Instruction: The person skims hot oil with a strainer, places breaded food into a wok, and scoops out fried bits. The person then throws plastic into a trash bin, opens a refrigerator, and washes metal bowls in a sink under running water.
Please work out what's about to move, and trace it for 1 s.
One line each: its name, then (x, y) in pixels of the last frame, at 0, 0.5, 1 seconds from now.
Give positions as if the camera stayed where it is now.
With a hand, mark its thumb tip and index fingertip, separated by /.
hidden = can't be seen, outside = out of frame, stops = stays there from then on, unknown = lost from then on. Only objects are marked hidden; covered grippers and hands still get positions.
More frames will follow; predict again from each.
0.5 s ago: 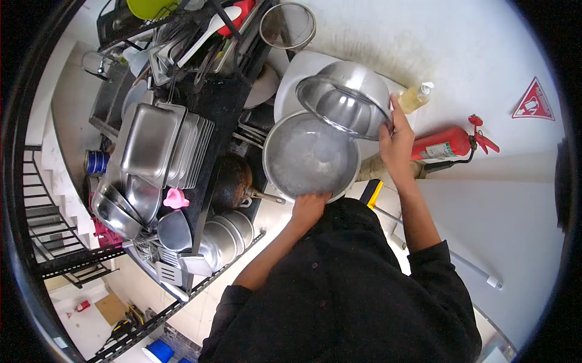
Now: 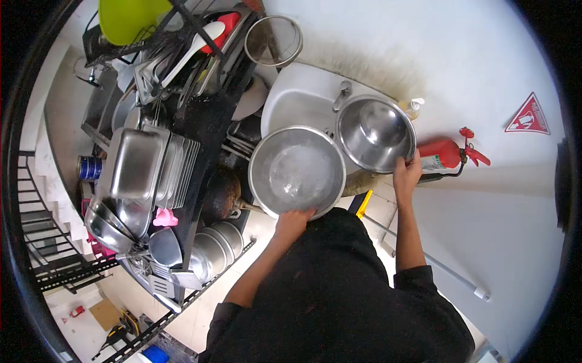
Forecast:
small shiny steel bowl: (376, 133) (331, 121) (239, 227)
large steel mixing bowl: (296, 173) (292, 177) (308, 171)
left hand: (303, 217)/(313, 209) (304, 220)/(311, 212) (315, 210)/(313, 208)
right hand: (400, 160)/(403, 149) (376, 115)/(374, 109) (242, 199)/(251, 193)

